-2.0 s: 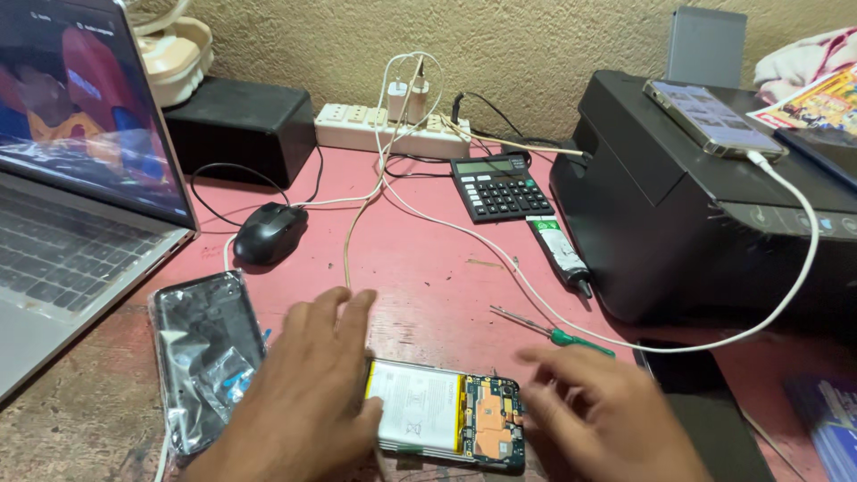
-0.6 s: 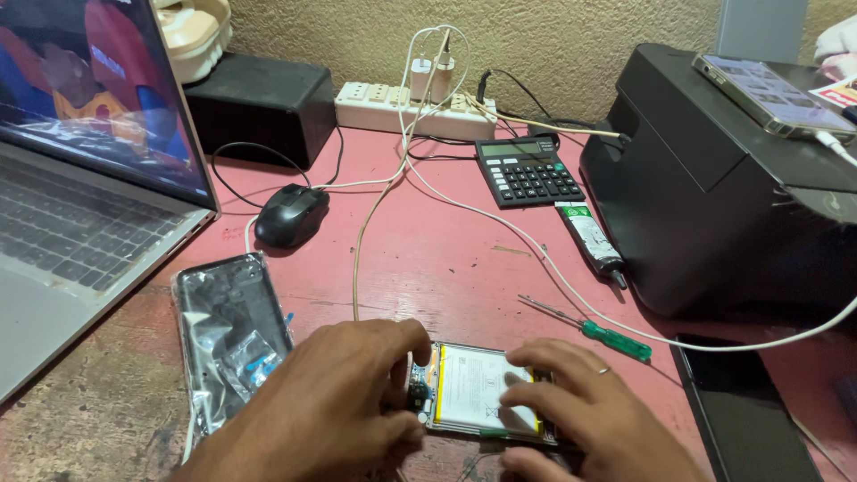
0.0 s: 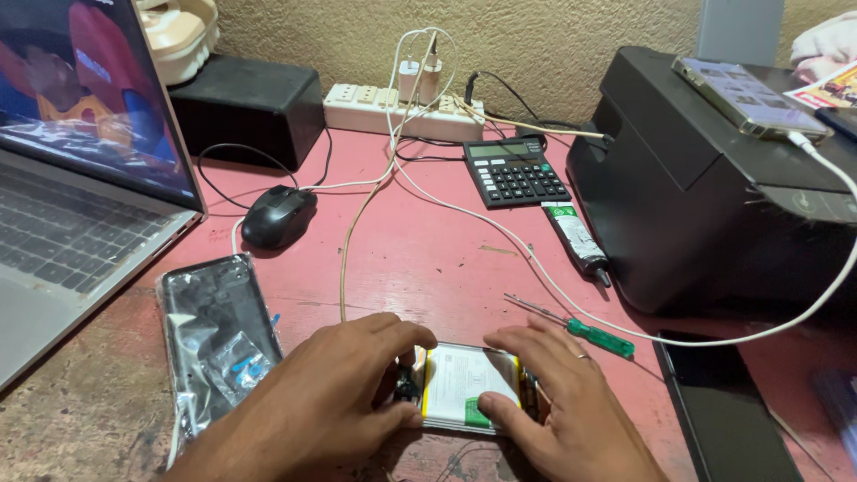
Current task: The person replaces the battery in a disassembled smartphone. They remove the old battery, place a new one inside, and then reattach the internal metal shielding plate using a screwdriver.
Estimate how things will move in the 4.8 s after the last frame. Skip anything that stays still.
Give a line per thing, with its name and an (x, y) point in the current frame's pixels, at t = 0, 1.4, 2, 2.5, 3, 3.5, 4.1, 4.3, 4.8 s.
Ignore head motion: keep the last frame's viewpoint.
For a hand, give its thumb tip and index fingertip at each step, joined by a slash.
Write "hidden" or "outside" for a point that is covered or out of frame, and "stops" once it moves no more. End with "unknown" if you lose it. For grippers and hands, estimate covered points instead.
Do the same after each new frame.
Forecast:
opened smartphone with exposed battery: (466, 390) (486, 384) (488, 384) (483, 384) (502, 384) (491, 387) (500, 389) (493, 390) (515, 392)
black shielding plate with cutouts: hidden hidden hidden hidden (487, 304) (463, 300) stops
small black speaker module: hidden hidden hidden hidden (446, 306) (451, 316) (513, 301) (520, 324) (511, 336)
left hand: (417, 414)/(432, 344) (134, 246)/(113, 214) (158, 238)/(137, 203) (314, 282)/(332, 245) (436, 318)/(457, 280) (405, 307)/(412, 283) (470, 307)/(469, 303) (488, 330)/(488, 324) (176, 227)/(170, 185)
right hand: (485, 404)/(493, 344) (501, 406)/(508, 351) (499, 407)/(507, 349) (500, 405)/(508, 349) (503, 411)/(508, 358) (491, 406)/(500, 350) (523, 376)/(543, 318) (539, 363)/(556, 325) (545, 356)/(561, 341)

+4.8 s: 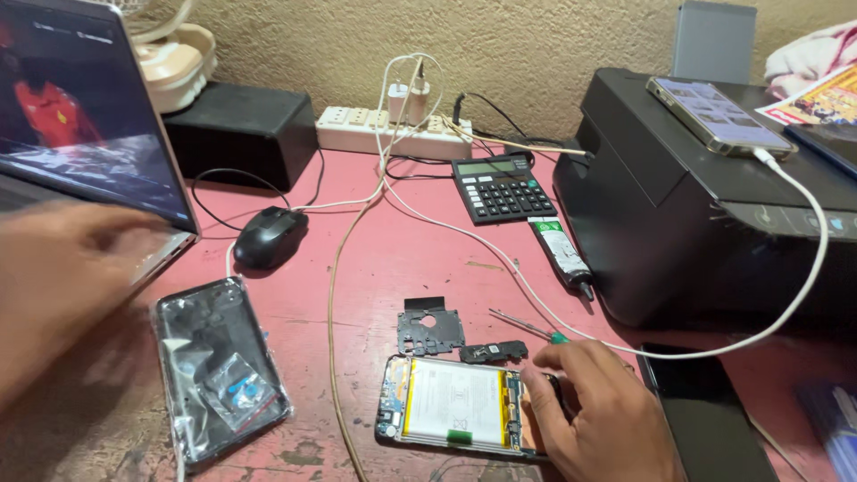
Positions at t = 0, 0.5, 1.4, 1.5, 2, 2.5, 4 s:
small black speaker module: (493, 352) (493, 352) (495, 351) (495, 351) (496, 350) (491, 346) (507, 336)
slim lime-green screwdriver: hidden hidden (544, 344) (553, 352) (539, 321) (540, 320) (566, 324)
left hand: (168, 255)/(163, 215) (258, 290)/(264, 263) (525, 355)/(505, 321) (552, 331)/(545, 329) (474, 354)/(473, 338) (502, 373)/(494, 331) (493, 346)/(506, 325)
right hand: (524, 373)/(540, 358) (540, 366)/(554, 338) (551, 368)/(542, 324) (592, 342)/(585, 323) (523, 359)/(512, 326) (519, 356)/(520, 339) (530, 350)/(534, 329)

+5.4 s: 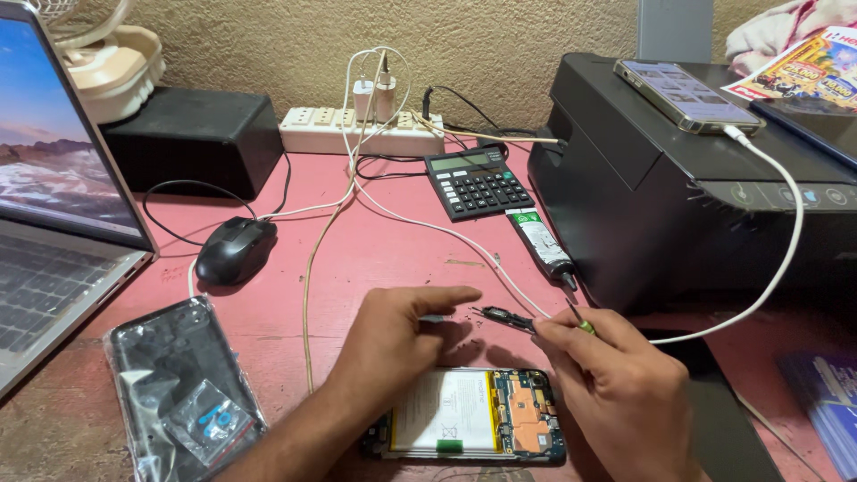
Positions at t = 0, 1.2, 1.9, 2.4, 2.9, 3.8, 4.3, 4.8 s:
opened smartphone with exposed battery: (462, 414) (462, 414) (461, 413) (453, 418) (441, 423) (434, 433) (434, 433) (444, 431)
black shielding plate with cutouts: hidden (413, 331) (410, 322) (410, 322) (410, 322) (417, 308) (507, 373) (492, 378)
small black speaker module: (509, 319) (492, 343) (530, 349) (509, 347) stops
slim lime-green screwdriver: (585, 325) (573, 345) hidden hidden hidden (573, 349) (570, 362) (567, 373)
left hand: (461, 329)/(487, 295) (394, 272)/(409, 259) (403, 476)/(408, 388) outside/(401, 392) (414, 435)/(367, 408) (385, 293)/(393, 271) (450, 374)/(432, 358) (436, 389)/(436, 355)
right hand: (544, 344)/(542, 316) (538, 339)/(532, 325) (561, 338)/(571, 333) (536, 444)/(529, 429) (513, 419)/(513, 407) (518, 368)/(518, 308) (529, 369)/(519, 343) (512, 384)/(516, 352)

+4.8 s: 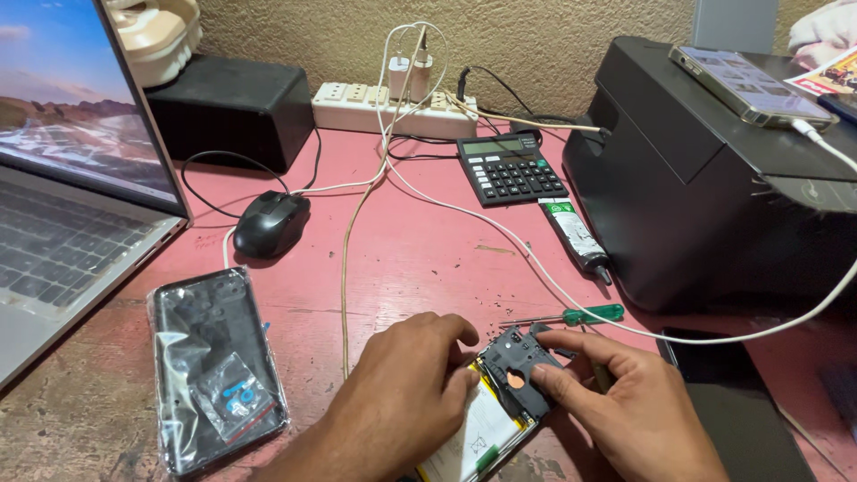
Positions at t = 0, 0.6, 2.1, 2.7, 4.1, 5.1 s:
opened smartphone with exposed battery: (478, 420) (484, 422) (497, 421) (502, 424) (503, 421) (469, 421)
slim lime-green screwdriver: (599, 371) hidden (616, 379) (615, 379) hidden (607, 376)
left hand: (468, 378)/(468, 343) (477, 384)/(473, 351) (525, 418)/(507, 378) (529, 420)/(507, 380) (528, 436)/(502, 368) (218, 239)/(145, 216)
right hand: (540, 378)/(545, 345) (533, 373)/(540, 339) (563, 394)/(564, 387) (561, 386)/(565, 383) (543, 426)/(551, 373) (546, 418)/(554, 366)

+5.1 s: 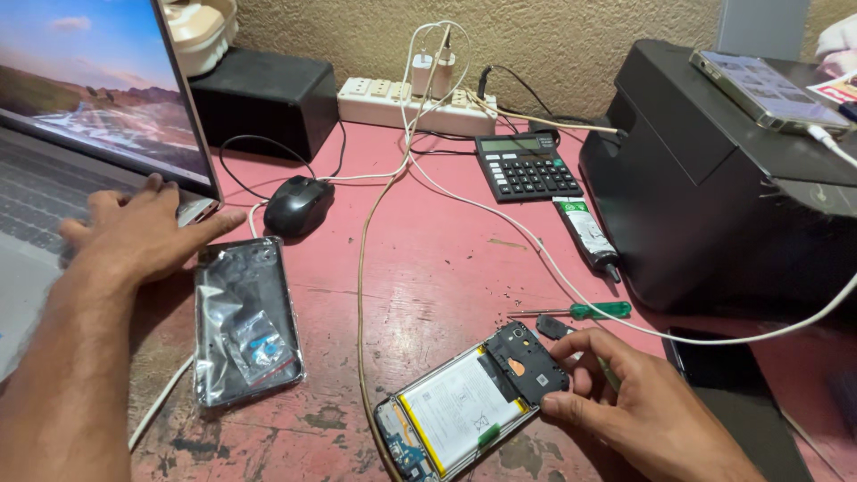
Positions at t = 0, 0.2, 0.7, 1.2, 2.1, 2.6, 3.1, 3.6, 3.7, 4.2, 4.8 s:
opened smartphone with exposed battery: (469, 404) (471, 403) (471, 399) (472, 400) (472, 400) (472, 400) (473, 399) (512, 403) (514, 402) (527, 400) (504, 407)
left hand: (241, 222)/(176, 198) (221, 201)/(151, 190) (191, 193)/(114, 173) (189, 189)/(122, 159) (233, 247)/(177, 222) (171, 213)/(99, 203) (286, 251)/(265, 263) (539, 451)/(512, 378) (528, 446)/(509, 373) (527, 402)/(505, 379) (501, 391)/(507, 378)

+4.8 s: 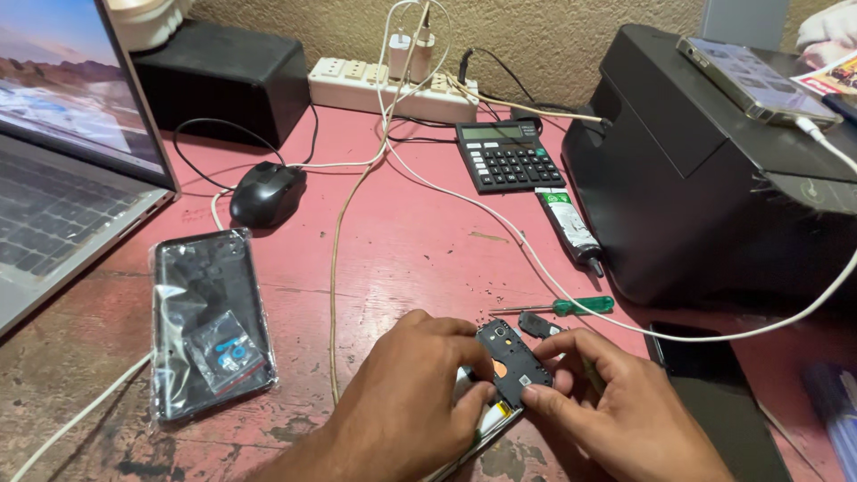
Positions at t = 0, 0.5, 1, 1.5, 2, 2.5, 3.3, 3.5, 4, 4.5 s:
opened smartphone with exposed battery: (485, 412) (486, 417) (476, 419) (474, 415) (470, 411) (462, 414) (435, 427) (435, 425) (436, 426) (437, 417)
black shielding plate with cutouts: (510, 363) (506, 362) (503, 364) (502, 364) (503, 365) (502, 365) (494, 420) stops
slim lime-green screwdriver: (593, 375) (593, 371) (589, 374) (589, 374) (584, 373) (576, 368) (585, 402) (582, 397) (531, 366) (573, 365)
left hand: (482, 398)/(488, 384) (468, 401)/(489, 386) (501, 466)/(490, 375) (497, 442)/(484, 377) (496, 440)/(486, 383) (486, 443)/(483, 379) (413, 455)/(467, 418) (464, 459)/(466, 425) (465, 465)/(468, 424) (468, 451)/(458, 350)
right hand: (533, 401)/(544, 363) (543, 384)/(541, 363) (531, 391)/(535, 364) (529, 412)/(535, 364) (519, 414)/(525, 363) (511, 411)/(534, 367) (539, 416)/(544, 409) (539, 391)/(519, 355) (501, 464)/(493, 392) (504, 463)/(494, 395)

